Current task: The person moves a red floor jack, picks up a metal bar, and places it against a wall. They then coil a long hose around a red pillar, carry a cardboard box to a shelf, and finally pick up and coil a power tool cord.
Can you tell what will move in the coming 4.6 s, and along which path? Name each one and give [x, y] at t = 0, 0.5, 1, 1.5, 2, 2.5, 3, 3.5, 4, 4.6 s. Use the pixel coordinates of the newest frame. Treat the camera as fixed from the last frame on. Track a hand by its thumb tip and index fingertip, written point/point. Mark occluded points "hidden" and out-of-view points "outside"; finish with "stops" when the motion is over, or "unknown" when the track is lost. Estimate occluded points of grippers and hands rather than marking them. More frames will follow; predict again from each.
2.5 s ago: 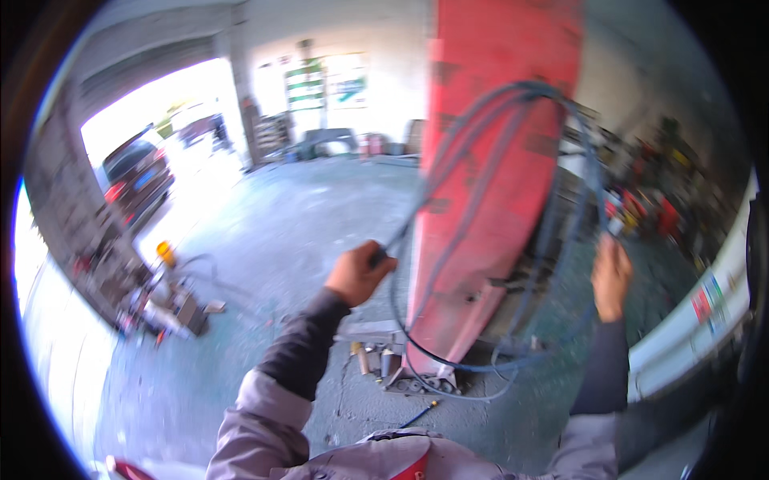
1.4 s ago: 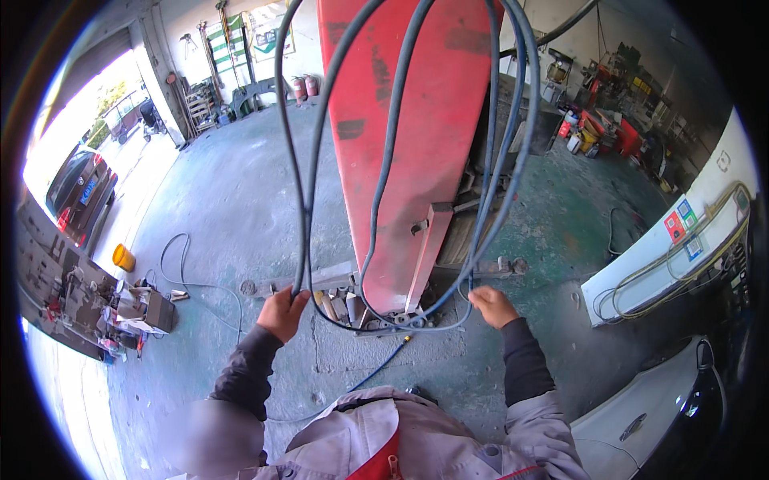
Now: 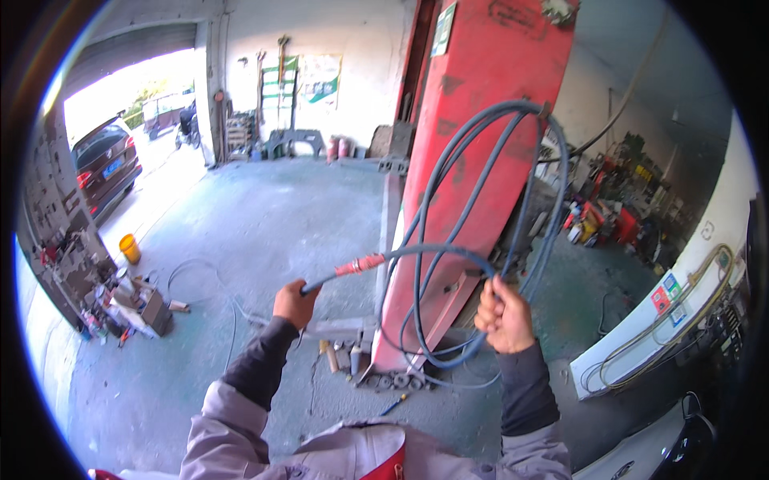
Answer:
long blue-grey air hose: [433, 248] [496, 239] [479, 229] [493, 114] [458, 184] [424, 236] [445, 258] [440, 261] [397, 247] [416, 258]
left hand: [322, 284]/[307, 295] [470, 240]/[462, 222] [464, 233]/[447, 224] [381, 215]/[365, 228] [391, 204]/[375, 221] [300, 354]/[291, 365] [332, 359]/[314, 363] [224, 364]/[216, 366] [175, 92]/[175, 85] [240, 263]/[230, 265]
right hand: [498, 281]/[491, 298] [524, 256]/[533, 250] [489, 252]/[508, 218] [592, 113]/[591, 139] [572, 264]/[566, 286] [526, 351]/[517, 369] [418, 340]/[414, 303] [346, 327]/[365, 324] [349, 346]/[364, 322] [419, 292]/[417, 317]

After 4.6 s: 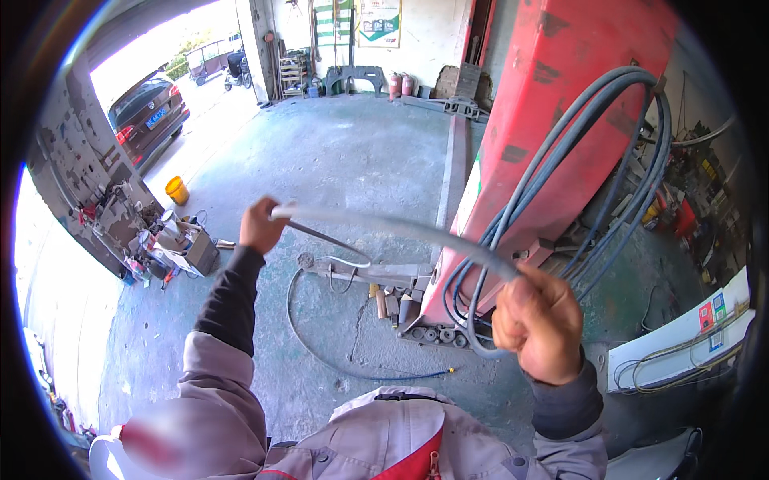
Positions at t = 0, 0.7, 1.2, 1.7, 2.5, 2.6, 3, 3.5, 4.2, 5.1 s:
long blue-grey air hose: [505, 228] [496, 217] [485, 228] [482, 229] [534, 243] [553, 195] [511, 168] [490, 193] [492, 174] [508, 202]
left hand: [291, 209]/[280, 211] [122, 158]/[137, 162] [234, 218]/[218, 225] [442, 337]/[420, 326] [513, 252]/[484, 240] [453, 258]/[433, 255] [382, 158]/[368, 197] [449, 188]/[437, 194] [394, 288]/[377, 291] [288, 233]/[255, 242]
right hand: [520, 289]/[508, 317] [398, 333]/[418, 339] [426, 376]/[435, 355] [452, 346]/[466, 326] [597, 269]/[617, 278] [651, 245]/[663, 256] [689, 132]/[690, 158] [617, 308]/[607, 314] [486, 288]/[493, 252] [345, 317]/[346, 242]

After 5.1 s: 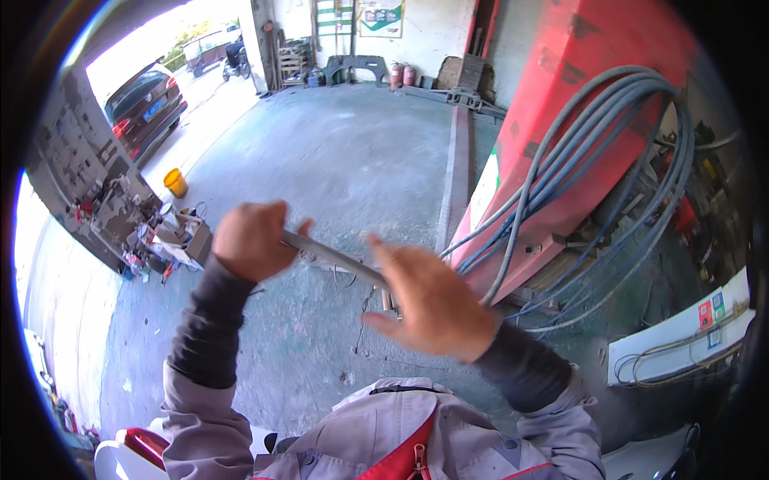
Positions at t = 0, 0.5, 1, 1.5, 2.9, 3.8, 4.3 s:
long blue-grey air hose: [529, 198] [527, 201] [604, 187] [660, 177] [525, 184] stops
left hand: [308, 228]/[271, 238] [265, 210]/[261, 228] [428, 142]/[390, 160] [550, 21]/[518, 45] [250, 316]/[259, 315] [171, 298]/[174, 297] [136, 294]/[139, 292]
right hand: [375, 318]/[379, 239] [587, 251]/[565, 287] [705, 299]/[699, 293] [725, 229]/[711, 244] [421, 322]/[425, 326] [297, 251]/[306, 253] [262, 244]/[272, 248]

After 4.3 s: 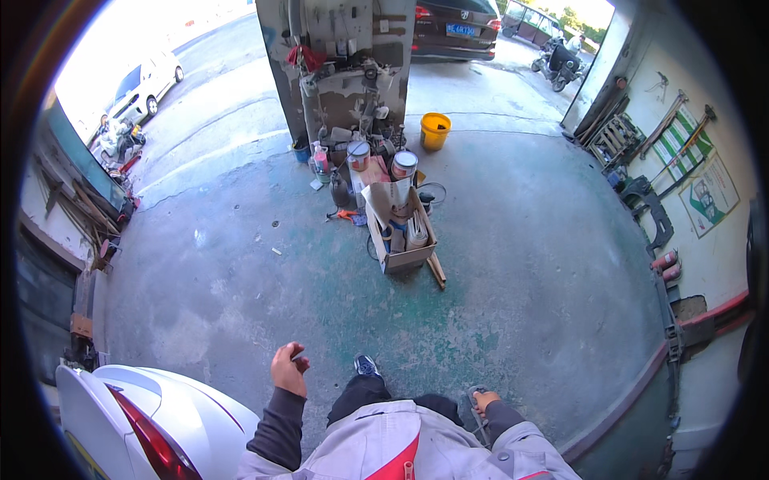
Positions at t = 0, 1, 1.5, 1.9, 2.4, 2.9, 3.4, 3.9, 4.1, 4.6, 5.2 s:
open cardboard box with newspapers and tape: [400, 230] [401, 229] [389, 220] [361, 271] outside outside outside hidden hidden hidden hidden
left hand: [288, 346]/[294, 346] [353, 362]/[357, 367] [375, 370]/[380, 372] [370, 387]/[371, 387] outside outside outside outside unknown
right hand: [473, 394]/[475, 405] [415, 259]/[417, 269] [410, 246]/[411, 247] [411, 277]/[413, 280] [369, 424]/[374, 422] outside outside outside unknown

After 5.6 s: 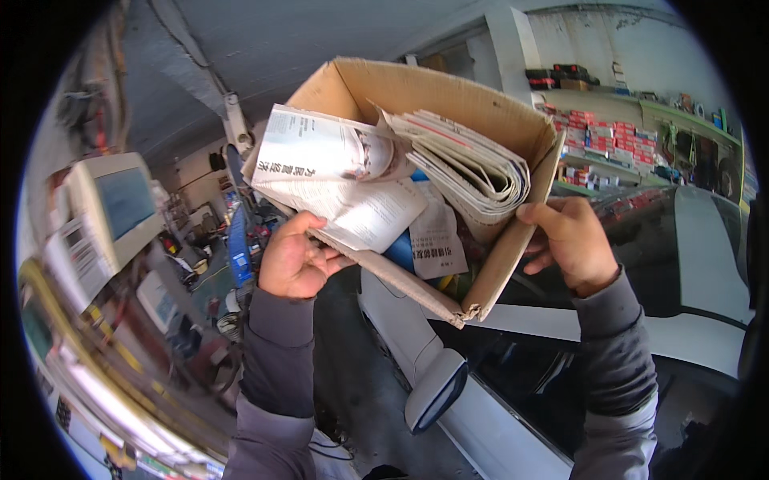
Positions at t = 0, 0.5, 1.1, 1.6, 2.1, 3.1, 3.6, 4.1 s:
open cardboard box with newspapers and tape: [408, 186] [427, 191] [334, 196] [304, 217] [316, 215] [389, 192] [430, 181] [466, 174]
left hand: [323, 220]/[340, 205] [359, 191]/[369, 189] [296, 208]/[303, 205] [280, 223]/[283, 225] [298, 217]/[302, 219] [372, 189]/[374, 191] [413, 176]/[415, 177] [451, 168]/[451, 169]
right hand: [523, 206]/[517, 223] [440, 207]/[445, 217] [355, 186]/[360, 194] [326, 210]/[329, 217] [332, 212]/[334, 218] [392, 187]/[392, 190] [428, 176]/[427, 179] [461, 169]/[460, 171]

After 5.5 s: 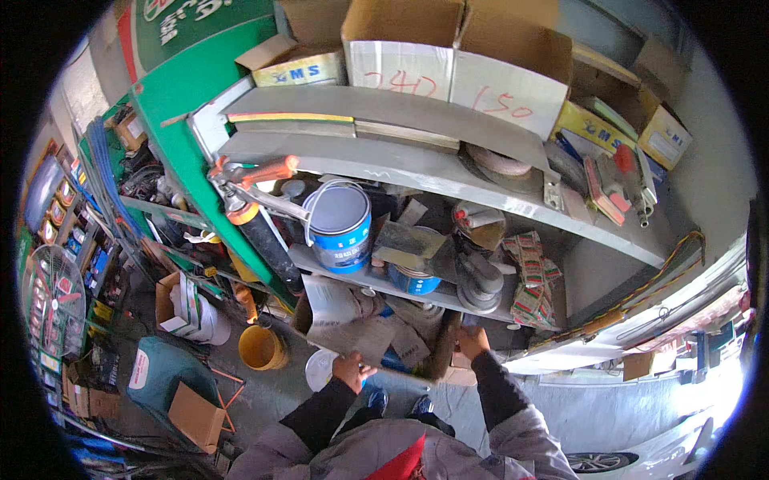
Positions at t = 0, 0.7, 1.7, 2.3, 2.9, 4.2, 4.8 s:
open cardboard box with newspapers and tape: [375, 334] [374, 319] [388, 293] hidden hidden hidden hidden
left hand: [358, 355]/[357, 351] [361, 317]/[363, 318] [348, 383]/[342, 376] outside unknown
right hand: [451, 331]/[450, 332] [437, 386]/[443, 384] outside outside outside unknown

